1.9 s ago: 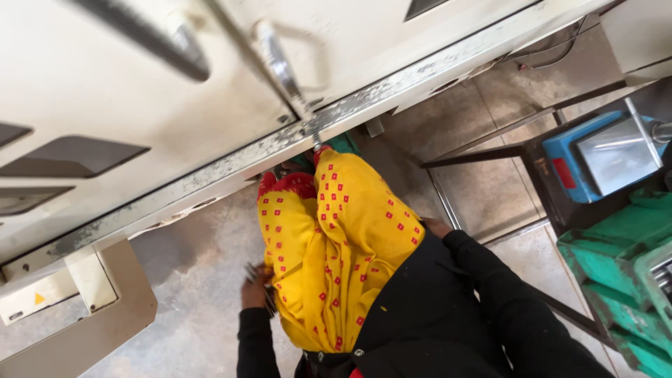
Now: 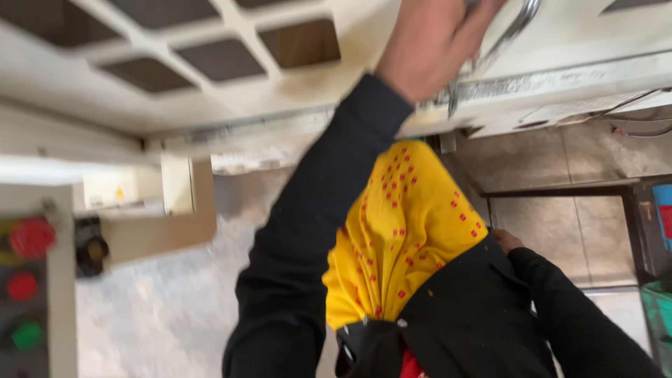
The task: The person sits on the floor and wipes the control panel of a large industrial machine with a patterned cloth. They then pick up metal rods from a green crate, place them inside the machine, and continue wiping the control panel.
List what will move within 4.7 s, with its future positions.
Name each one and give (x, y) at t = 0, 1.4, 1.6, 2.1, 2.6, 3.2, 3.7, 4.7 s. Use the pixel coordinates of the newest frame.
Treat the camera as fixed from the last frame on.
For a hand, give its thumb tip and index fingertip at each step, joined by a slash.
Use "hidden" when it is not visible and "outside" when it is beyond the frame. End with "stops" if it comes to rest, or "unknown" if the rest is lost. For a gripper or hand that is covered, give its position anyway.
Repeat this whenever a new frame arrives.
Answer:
cream sliding machine door with windows: (231, 73) outside (274, 4) (237, 18) outside (145, 39) (57, 75) (57, 75)
cream sliding machine door with windows and chrome handle: (578, 26) (578, 26) (578, 26) (578, 26) outside outside hidden hidden
steel rod: hidden (424, 16) outside outside (407, 7) (185, 77) (365, 92) (394, 54)
steel rod: hidden (435, 5) outside outside outside (186, 67) (352, 78) outside
left hand: outside (458, 2)/outside outside outside outside (146, 35)/(157, 45) (327, 62)/(328, 46) outside
right hand: (478, 221)/(480, 216) (455, 135)/(453, 133) (509, 130)/(502, 131) (508, 66)/(492, 68) (518, 7)/(494, 40) outside (431, 98)/(421, 84) (384, 56)/(385, 44)

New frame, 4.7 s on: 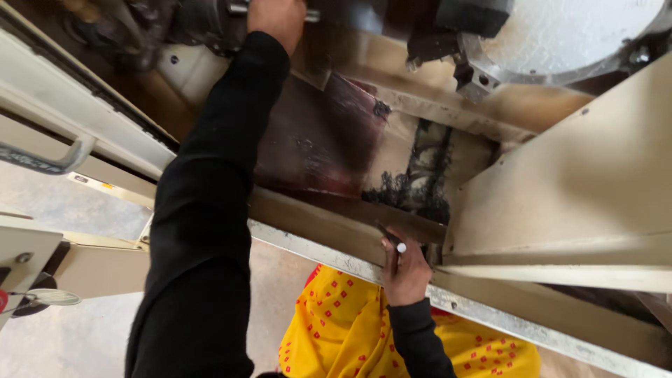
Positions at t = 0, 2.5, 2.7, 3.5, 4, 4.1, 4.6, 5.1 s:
steel rod: (275, 12) (297, 216) (295, 215) (459, 329) (614, 307) (608, 315) (611, 306) (633, 308)
machined steel rod: hidden (285, 205) (286, 204) outside outside outside (666, 288) (569, 365)
machined steel rod: hidden hidden hidden hidden outside outside (564, 249) (518, 319)
left hand: (301, 4)/(301, 5) (294, 221)/(304, 198) (293, 220)/(302, 197) (482, 352)/(458, 294) outside outside (574, 219)/(571, 230) (499, 318)/(513, 306)
right hand: (387, 241)/(394, 231) (286, 43)/(289, 45) unknown

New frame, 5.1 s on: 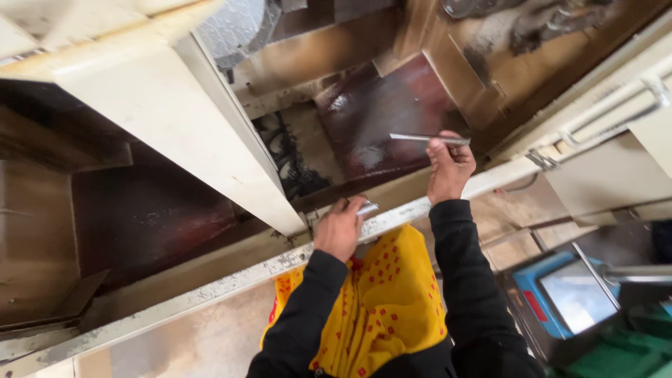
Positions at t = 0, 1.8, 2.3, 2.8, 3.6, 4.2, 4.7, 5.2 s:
cream sliding machine door with windows and chrome handle: (604, 100) (604, 100) (604, 100) (604, 100) (604, 100) (604, 100) (585, 121) (498, 139)
steel rod: (429, 139) hidden hidden hidden outside outside hidden hidden
machined steel rod: (363, 211) (353, 220) (351, 224) (358, 218) (362, 219) (362, 212) (369, 206) (387, 194)
machined steel rod: (365, 206) (359, 213) (355, 216) (361, 212) (364, 212) (364, 206) (368, 201) (382, 191)
left hand: (360, 215)/(362, 199) (353, 222)/(358, 206) (352, 227)/(354, 211) (356, 223)/(357, 206) (360, 224)/(360, 208) (359, 218)/(360, 201) (368, 211)/(363, 201) (382, 203)/(380, 186)

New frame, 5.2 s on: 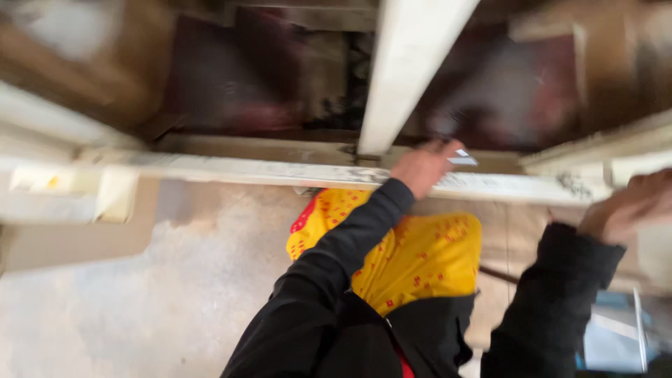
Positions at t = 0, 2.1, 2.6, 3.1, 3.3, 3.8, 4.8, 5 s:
cream sliding machine door with windows: (42, 131) hidden (112, 119) (188, 113) (206, 91) (206, 91) hidden hidden
cream sliding machine door with windows and chrome handle: (614, 152) (453, 83) (512, 133) (498, 176) (380, 69) stops
machined steel rod: (460, 160) hidden (208, 164) (364, 185) (317, 194) (357, 231) (431, 169) (431, 169)
machined steel rod: (458, 153) hidden (219, 166) (307, 189) (332, 196) (500, 345) (620, 367) (616, 364)
right hand: (670, 167)/(640, 174) (440, 123)/(440, 116) (411, 147)/(414, 149) (395, 182)/(403, 166) (383, 220)/(399, 196) (467, 344)/(471, 358) (586, 344)/(605, 356) (582, 344)/(600, 352)

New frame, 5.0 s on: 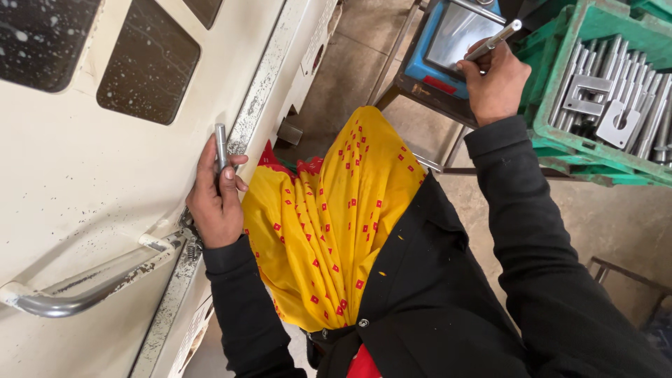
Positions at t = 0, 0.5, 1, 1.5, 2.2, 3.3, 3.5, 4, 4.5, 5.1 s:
machined steel rod: (489, 43) (492, 45) (500, 21) (502, 16) (499, 16) (491, 44) (490, 50) (502, 22) (501, 16) (501, 16)
right hand: (463, 62)/(474, 51) (464, 67)/(474, 57) (475, 43)/(483, 34) (476, 40)/(484, 31) (472, 38)/(486, 25) (463, 65)/(472, 57) (463, 69)/(473, 66) (472, 45)/(480, 41) (472, 40)/(482, 34) (471, 39)/(485, 32)

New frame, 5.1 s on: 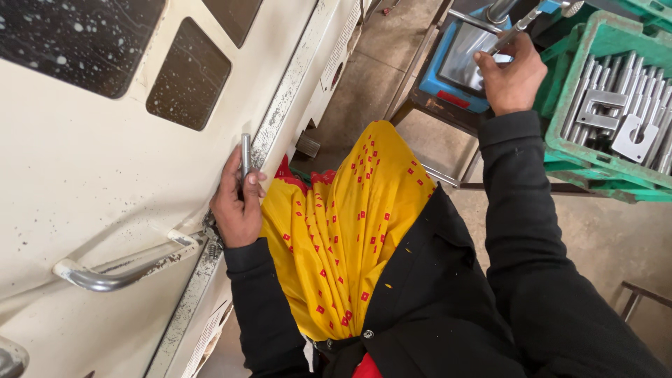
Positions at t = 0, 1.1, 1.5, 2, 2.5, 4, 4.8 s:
machined steel rod: (246, 160) (306, 152) (281, 156) (274, 156) (273, 157) (505, 173) (625, 208)
machined steel rod: (513, 34) (532, 134) (512, 49) (509, 58) (520, 33) (490, 213) (623, 231)
left hand: (252, 174)/(238, 149) (317, 151)/(318, 135) (291, 157)/(288, 138) (287, 154)/(284, 139) (286, 154)/(283, 139) (512, 140)/(525, 150) (624, 140)/(626, 124)
right hand: (483, 55)/(498, 49) (532, 138)/(517, 134) (496, 63)/(506, 56) (484, 74)/(490, 67) (493, 54)/(499, 45) (499, 198)/(504, 177) (626, 213)/(614, 204)

